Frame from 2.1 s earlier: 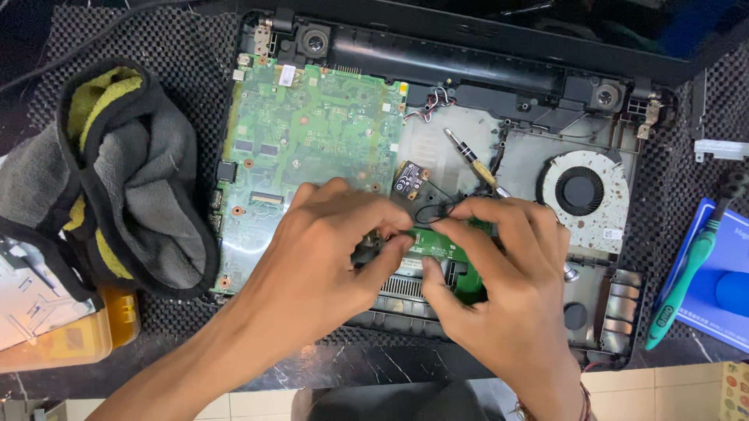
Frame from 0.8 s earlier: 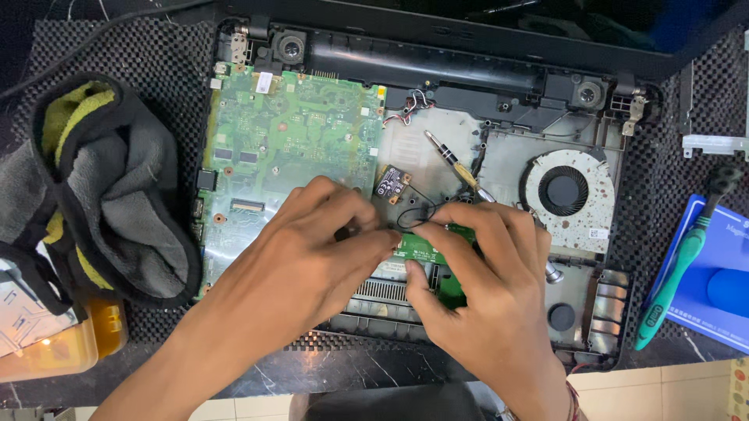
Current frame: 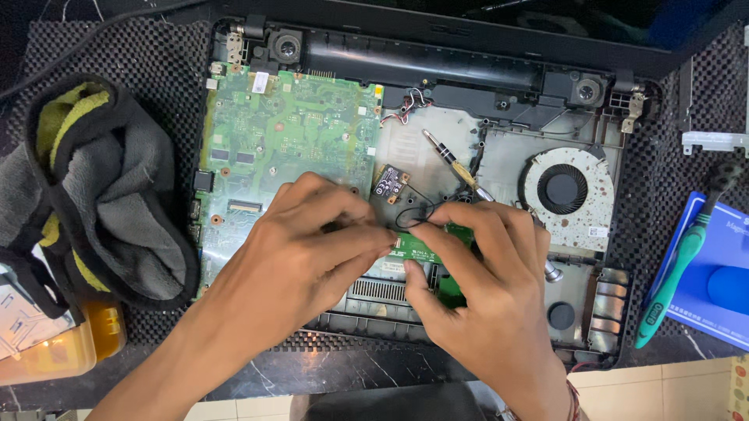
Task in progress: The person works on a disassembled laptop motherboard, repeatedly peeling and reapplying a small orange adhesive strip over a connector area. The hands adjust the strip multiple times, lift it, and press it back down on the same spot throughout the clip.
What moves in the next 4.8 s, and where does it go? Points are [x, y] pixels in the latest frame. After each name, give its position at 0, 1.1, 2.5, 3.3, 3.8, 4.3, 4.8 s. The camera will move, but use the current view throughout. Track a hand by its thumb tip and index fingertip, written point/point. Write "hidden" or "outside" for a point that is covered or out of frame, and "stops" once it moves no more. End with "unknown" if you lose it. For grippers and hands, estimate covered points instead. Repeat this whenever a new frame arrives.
left hand: [385, 250]/[392, 243] [381, 249]/[390, 239] [386, 251]/[402, 234] [382, 251]/[406, 224] [386, 250]/[409, 231] [390, 248]/[409, 230] [372, 267]/[397, 231]
right hand: [412, 256]/[415, 233] [412, 255]/[415, 233] [411, 255]/[415, 233] [411, 259]/[415, 235] [411, 258]/[414, 235] [411, 258]/[414, 237] [410, 258]/[402, 241]

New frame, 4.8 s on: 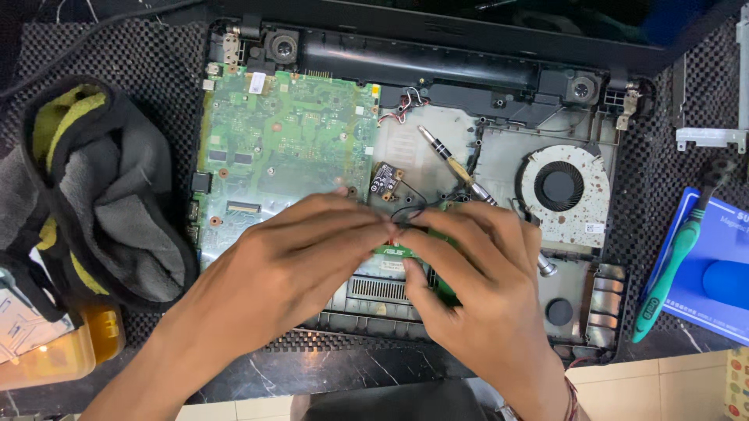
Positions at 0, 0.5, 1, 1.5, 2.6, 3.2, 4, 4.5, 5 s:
small orange ribbon strip: [390, 241] [373, 240] [390, 241] [392, 241] [395, 241] [391, 244] [385, 253] [382, 254] [388, 243]
small green L-shaped circuit board: [440, 251] [440, 248] [444, 249] [443, 249] [445, 248] [443, 256] [456, 268] [450, 264] [449, 246]
left hand: [371, 266]/[395, 230] [361, 253]/[361, 250] [360, 256]/[376, 240] [359, 254]/[381, 241] [363, 252]/[389, 242] [382, 240]/[369, 237] [377, 240]/[370, 245] [368, 237]/[360, 251] [373, 232]/[365, 242]
right hand: [408, 257]/[400, 240] [411, 252]/[388, 244] [409, 253]/[417, 228] [413, 256]/[413, 232] [411, 256]/[415, 230] [413, 257]/[413, 235] [416, 274]/[419, 248] [408, 278]/[431, 206] [432, 254]/[438, 209]

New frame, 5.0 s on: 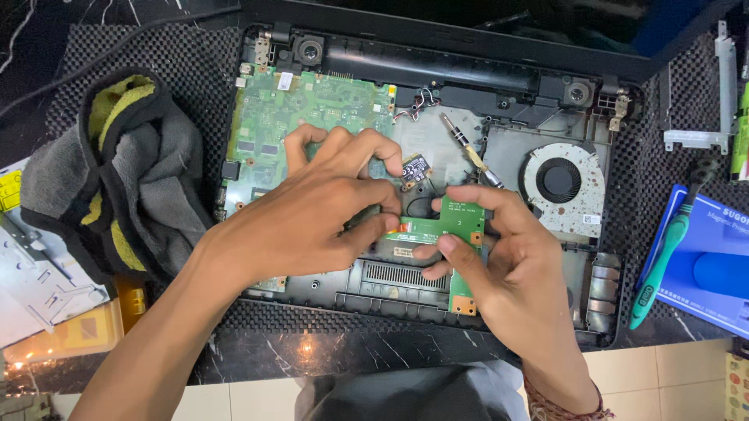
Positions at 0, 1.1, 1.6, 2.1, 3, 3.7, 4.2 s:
left hand: [388, 217]/[380, 228] [395, 218]/[382, 236] [392, 221]/[384, 235] [401, 222]/[382, 239] [407, 222]/[390, 239] [400, 221]/[390, 241] [406, 227]/[391, 241]

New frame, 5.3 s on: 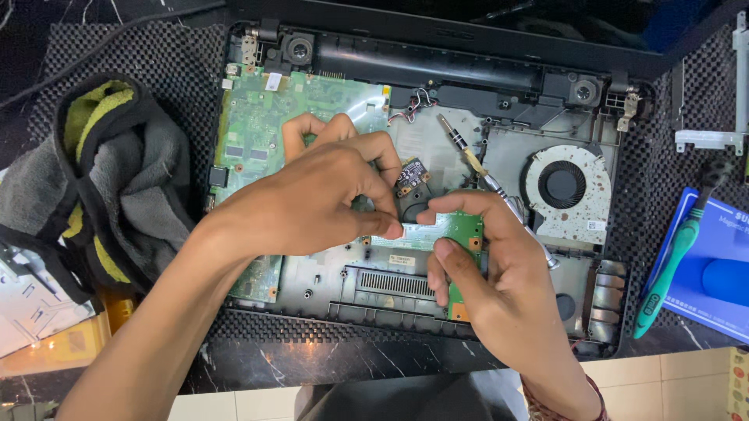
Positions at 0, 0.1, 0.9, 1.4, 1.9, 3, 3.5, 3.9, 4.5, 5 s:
small orange ribbon strip: hidden hidden hidden [399, 234] [398, 234] hidden [381, 235] [376, 234] [361, 224] [363, 225]
small green L-shaped circuit board: [454, 236] [453, 236] [452, 238] [454, 240] [453, 240] [454, 238] [449, 244] [430, 237] [394, 217] [394, 217]
left hand: [401, 234]/[386, 245] [400, 234]/[387, 246] [400, 232]/[380, 248] [390, 232]/[380, 248] [396, 235]/[387, 246] [401, 230]/[392, 249] [371, 227]/[393, 214] [347, 256]/[366, 211] [343, 242]/[351, 205] [342, 229]/[348, 199]
right hand: [440, 237]/[434, 214] [442, 237]/[433, 213] [442, 240]/[433, 215] [442, 241]/[437, 216] [441, 242]/[435, 217] [441, 241]/[434, 216] [434, 254]/[443, 220] [405, 245]/[411, 219] [368, 235]/[364, 228] [377, 233]/[367, 220]

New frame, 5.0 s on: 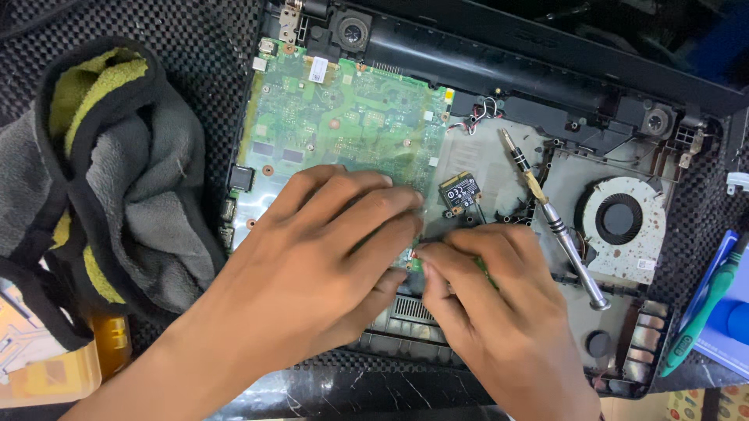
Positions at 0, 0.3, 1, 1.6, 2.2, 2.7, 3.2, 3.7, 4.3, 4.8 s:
small orange ribbon strip: [415, 253] [415, 253] [419, 252] hidden hidden [426, 253] [424, 252] [440, 258] stops
left hand: [397, 260]/[410, 227] [393, 262]/[403, 226] [386, 228]/[401, 208] [392, 224]/[404, 205] [397, 229]/[405, 208] [400, 232]/[407, 204] [398, 271]/[394, 224] [410, 251]/[416, 245] [404, 250]/[408, 248] [437, 261]/[440, 240]
right hand: [431, 263]/[423, 249] [432, 258]/[425, 247] [426, 257]/[431, 248] [429, 260]/[431, 251] [427, 266]/[429, 251] [433, 260]/[438, 248] [430, 262]/[437, 247] [439, 277]/[453, 244] [449, 277]/[457, 263] [447, 272]/[458, 262]

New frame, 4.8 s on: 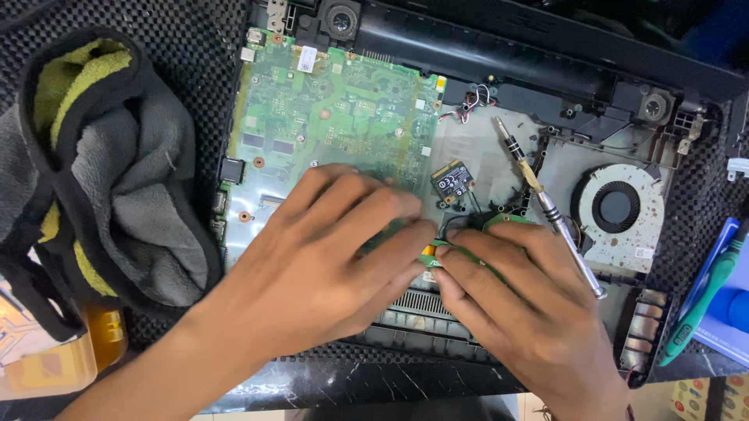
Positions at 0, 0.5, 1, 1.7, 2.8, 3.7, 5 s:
small orange ribbon strip: [428, 250] hidden hidden [420, 251] [409, 250] stops
left hand: [425, 254]/[426, 233] [422, 239]/[448, 231] [418, 237]/[451, 232] [420, 304]/[428, 260] [433, 328]/[426, 362] [488, 336]/[432, 353] [491, 330]/[425, 262]
right hand: [435, 266]/[446, 255] [441, 268]/[450, 261] [443, 272]/[456, 266] [443, 277]/[443, 259] [432, 250]/[424, 256] [421, 261]/[419, 252] [420, 249]/[446, 228]

